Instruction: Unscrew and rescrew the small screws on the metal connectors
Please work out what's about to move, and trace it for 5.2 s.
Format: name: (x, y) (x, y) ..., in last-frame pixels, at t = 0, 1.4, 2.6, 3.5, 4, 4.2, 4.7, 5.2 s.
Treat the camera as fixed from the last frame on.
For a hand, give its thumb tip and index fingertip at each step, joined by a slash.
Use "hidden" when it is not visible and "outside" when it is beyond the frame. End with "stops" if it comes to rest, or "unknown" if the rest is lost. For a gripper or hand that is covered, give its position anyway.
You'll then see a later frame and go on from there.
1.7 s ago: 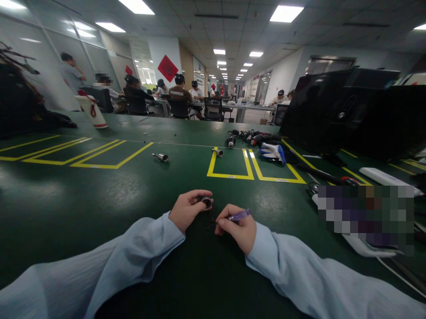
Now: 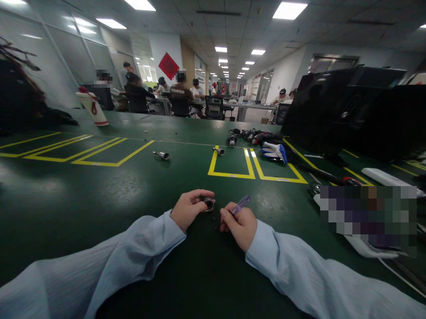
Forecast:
small purple-handled screwdriver: (236, 208) (233, 220) (234, 221) (234, 221) (242, 213) (239, 209) (238, 211) (236, 219)
right hand: (221, 211)/(221, 222) (216, 212)/(211, 212) (219, 213)/(212, 214) (218, 213)/(212, 215) (222, 214)/(222, 220) (223, 213)/(224, 217) (224, 216)/(223, 221) (220, 208)/(216, 210)

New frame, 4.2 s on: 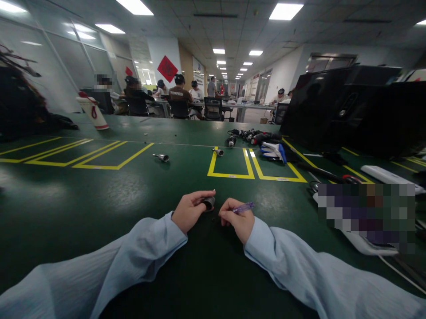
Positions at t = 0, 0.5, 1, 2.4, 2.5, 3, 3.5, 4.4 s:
small purple-handled screwdriver: (238, 209) (237, 211) (235, 219) (235, 225) (235, 223) stops
right hand: (222, 213)/(223, 217) (223, 216)/(223, 221) (219, 209)/(215, 211) stops

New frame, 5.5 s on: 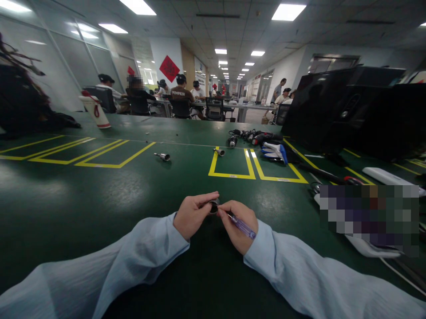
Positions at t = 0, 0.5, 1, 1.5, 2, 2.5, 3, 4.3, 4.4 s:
silver metal connector: (214, 206) (215, 207) (155, 163) (154, 163) (154, 163) (157, 170) (160, 176) (233, 223) (232, 222)
small purple-handled screwdriver: (240, 224) (238, 228) (234, 225) (233, 225) (213, 254) (235, 232) (255, 245) (270, 227) (269, 226)
left hand: (213, 204)/(221, 194) (214, 204)/(222, 196) (156, 165)/(157, 157) (162, 165)/(154, 151) (221, 276)/(231, 269) (169, 166)/(161, 151) (166, 179)/(163, 172) (239, 225)/(237, 228) (238, 223)/(236, 227)
right hand: (223, 214)/(217, 216) (224, 214)/(218, 216) (221, 218)/(215, 221) (219, 215)/(215, 218) (200, 261)/(189, 231) (224, 233)/(214, 215) (235, 240)/(225, 231) (249, 220)/(248, 230) (250, 217)/(249, 228)

